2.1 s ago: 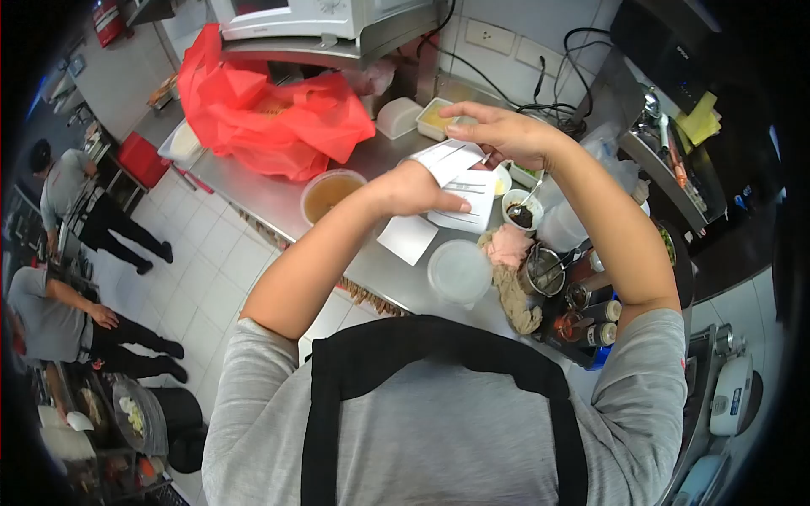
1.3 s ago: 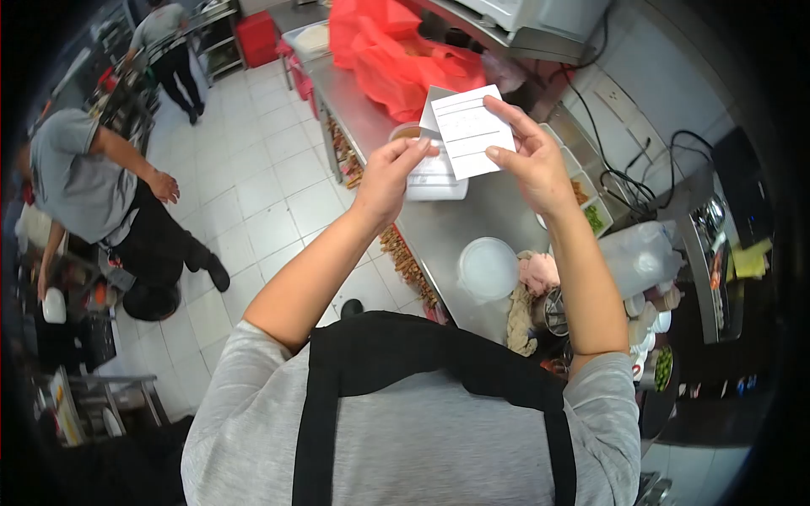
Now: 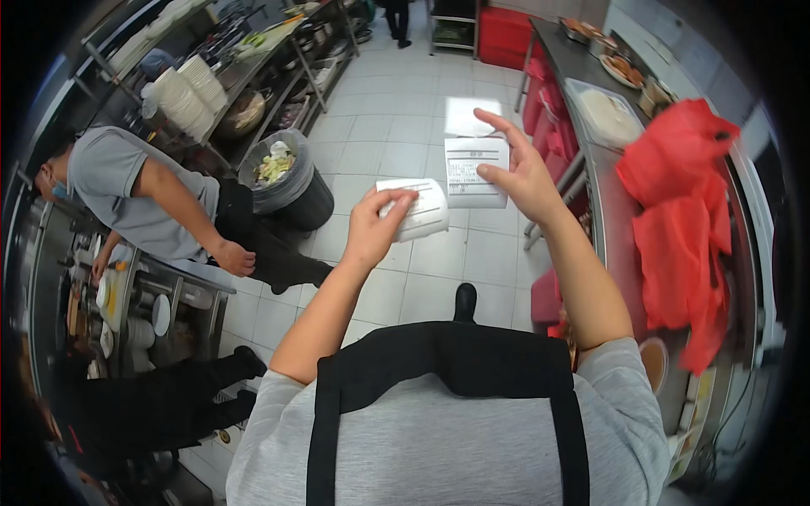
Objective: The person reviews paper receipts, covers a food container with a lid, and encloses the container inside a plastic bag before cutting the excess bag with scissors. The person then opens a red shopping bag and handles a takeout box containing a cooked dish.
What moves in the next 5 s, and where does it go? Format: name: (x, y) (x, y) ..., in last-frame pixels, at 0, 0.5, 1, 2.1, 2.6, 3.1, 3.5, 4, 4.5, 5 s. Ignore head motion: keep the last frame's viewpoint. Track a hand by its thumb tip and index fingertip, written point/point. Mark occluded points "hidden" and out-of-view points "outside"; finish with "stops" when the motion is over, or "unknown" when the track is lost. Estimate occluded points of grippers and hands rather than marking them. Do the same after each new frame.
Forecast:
white paper receipts: (476, 162) (459, 66) (420, 21) (479, 5) (472, 10) outside outside outside outside outside
white paper receipts: (414, 207) (396, 60) (433, 55) (464, 12) (463, 16) (425, 6) outside outside (303, 9) (290, 17)
left hand: (407, 199)/(416, 200) (398, 59)/(407, 62) (412, 35)/(425, 41) (461, 8)/(461, 10) (465, 9)/(464, 12) (426, 5)/(424, 6) outside outside (302, 8)/(300, 9) (291, 16)/(290, 17)
right hand: (482, 172)/(476, 119) (461, 64)/(441, 48) (424, 13)/(416, 14) outside/(476, 4) (470, 3)/(467, 6) outside outside outside outside outside

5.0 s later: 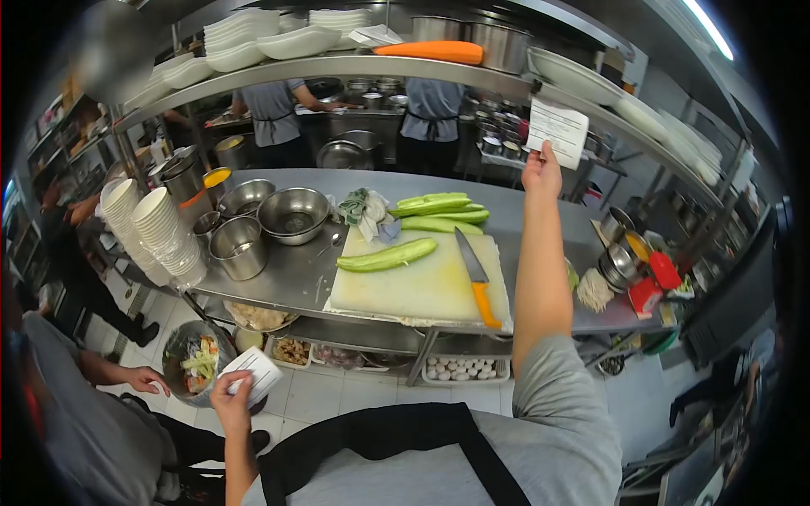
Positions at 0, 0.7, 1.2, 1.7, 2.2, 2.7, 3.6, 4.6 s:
white paper receipts: (251, 376) (217, 344) (149, 397) (107, 357) (81, 357) (57, 342) (63, 263) (103, 149)
left hand: (249, 379)/(247, 375) (215, 357)/(183, 350) (138, 413)/(138, 404) (97, 371)/(93, 365) (76, 367)/(74, 361) (52, 346)/(51, 343) (58, 264)/(59, 266) (53, 249)/(52, 249)
right hand: (548, 141)/(553, 140) (314, 244)/(303, 236) (161, 389)/(158, 384) (117, 341)/(112, 331) (85, 355)/(81, 345) (58, 335)/(59, 326) (67, 263)/(68, 261) (102, 154)/(106, 152)

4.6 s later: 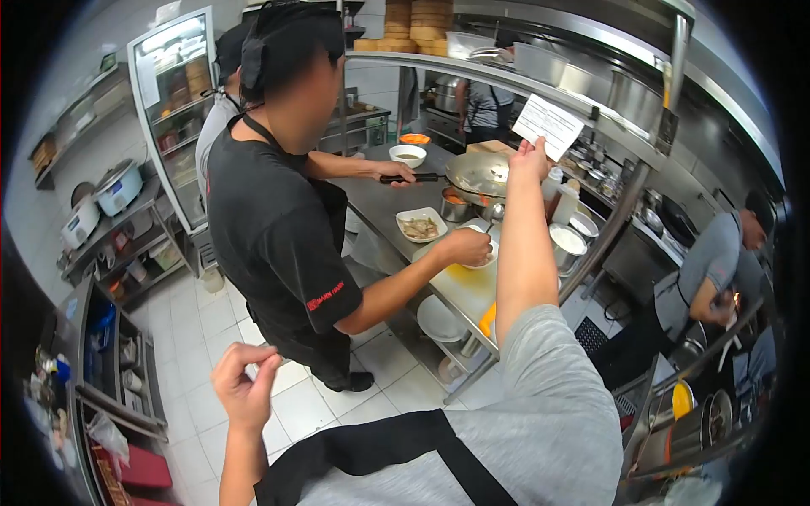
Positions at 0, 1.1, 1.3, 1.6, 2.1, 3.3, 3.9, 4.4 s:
left hand: (278, 357)/(270, 356) outside unknown
right hand: (542, 137)/(548, 140) (234, 487)/(228, 488) (186, 495)/(181, 495) (153, 479)/(150, 480) unknown

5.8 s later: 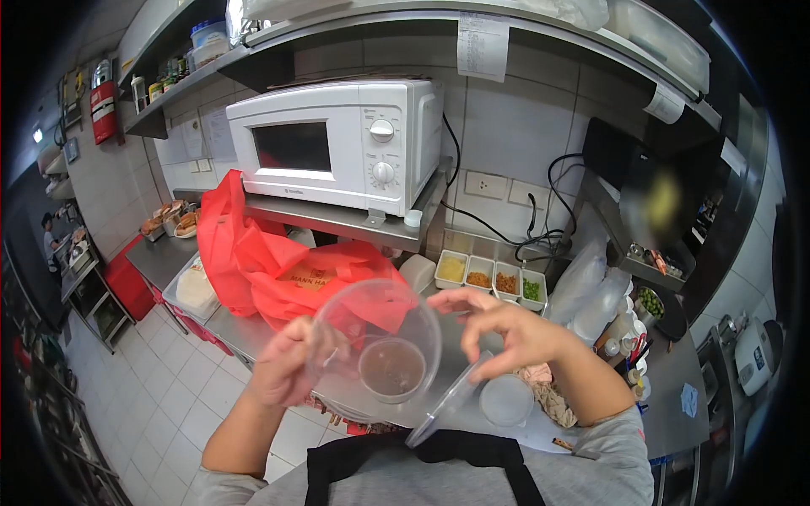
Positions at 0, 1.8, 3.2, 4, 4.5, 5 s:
clear round plastic lid: (448, 400) (406, 365) (454, 369) (402, 373) (395, 366) (393, 365)
left hand: (305, 343)/(317, 354) (391, 196)/(435, 170) (373, 376)/(392, 365) (343, 354)/(349, 331) (395, 389)/(377, 341) (399, 392)/(384, 342)
right hand: (475, 382)/(483, 363) (421, 337)/(422, 338) (465, 347)/(463, 347) (416, 347)/(417, 345) (406, 339)/(410, 340) (409, 343)/(402, 337)

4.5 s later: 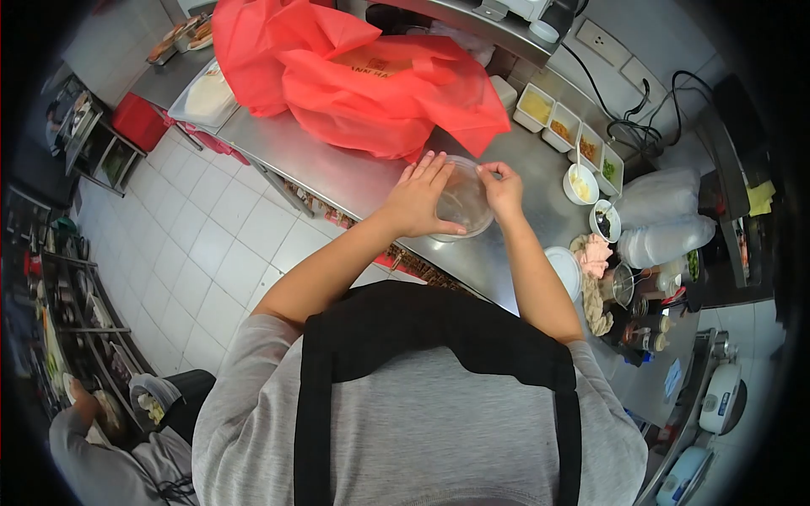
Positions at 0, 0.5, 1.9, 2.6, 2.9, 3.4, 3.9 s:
round plastic container of brown soup: (456, 200) (456, 200) (509, 209) stops
clear round plastic lid: (457, 197) (456, 197) (516, 208) stops
left hand: (459, 230)/(449, 163) (460, 235)/(456, 166) (507, 250)/(489, 188) (627, 415)/(632, 407) (651, 382)/(641, 388) (649, 365)/(642, 367) (682, 367)/(683, 362)
right hand: (479, 168)/(482, 171) (485, 176)/(477, 165) (674, 359)/(676, 358) (656, 354)/(661, 344) (663, 436)/(672, 422) (603, 442)/(606, 434) (621, 417)/(624, 403)

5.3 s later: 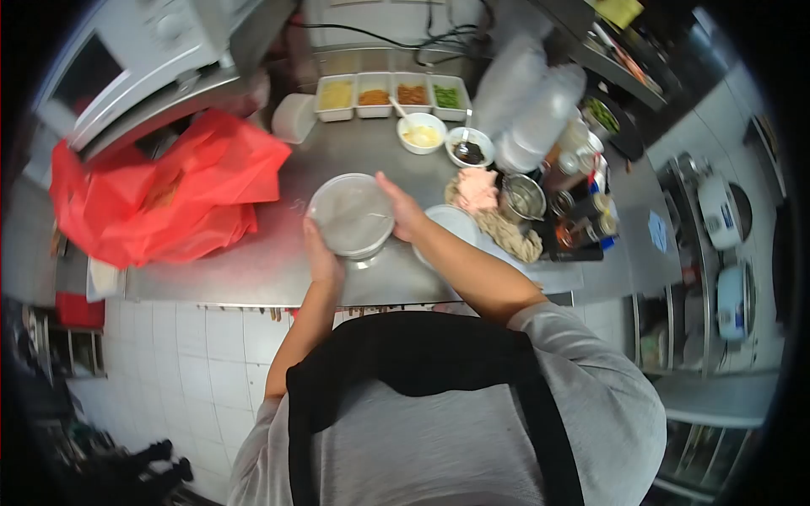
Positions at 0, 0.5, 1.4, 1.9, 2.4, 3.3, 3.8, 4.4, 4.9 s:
beige cleaning cloth: (506, 233) (496, 225) (305, 130) (302, 210) (233, 376) (495, 273) (520, 254) stops
left hand: (306, 219)/(323, 202) (297, 261)/(284, 234) (291, 115)/(298, 93) (293, 239)/(294, 229) (211, 379)/(211, 371) (476, 290)/(489, 270) (442, 305)/(442, 272) (422, 308)/(418, 278) (407, 301)/(401, 271)
right hand: (379, 173)/(356, 185) (499, 236)/(497, 229) (438, 260)/(432, 240) (440, 263)/(435, 248) (400, 283)/(391, 272) (497, 285)/(497, 254) (603, 188)/(599, 178) (514, 56)/(510, 49) (528, 52)/(531, 38)

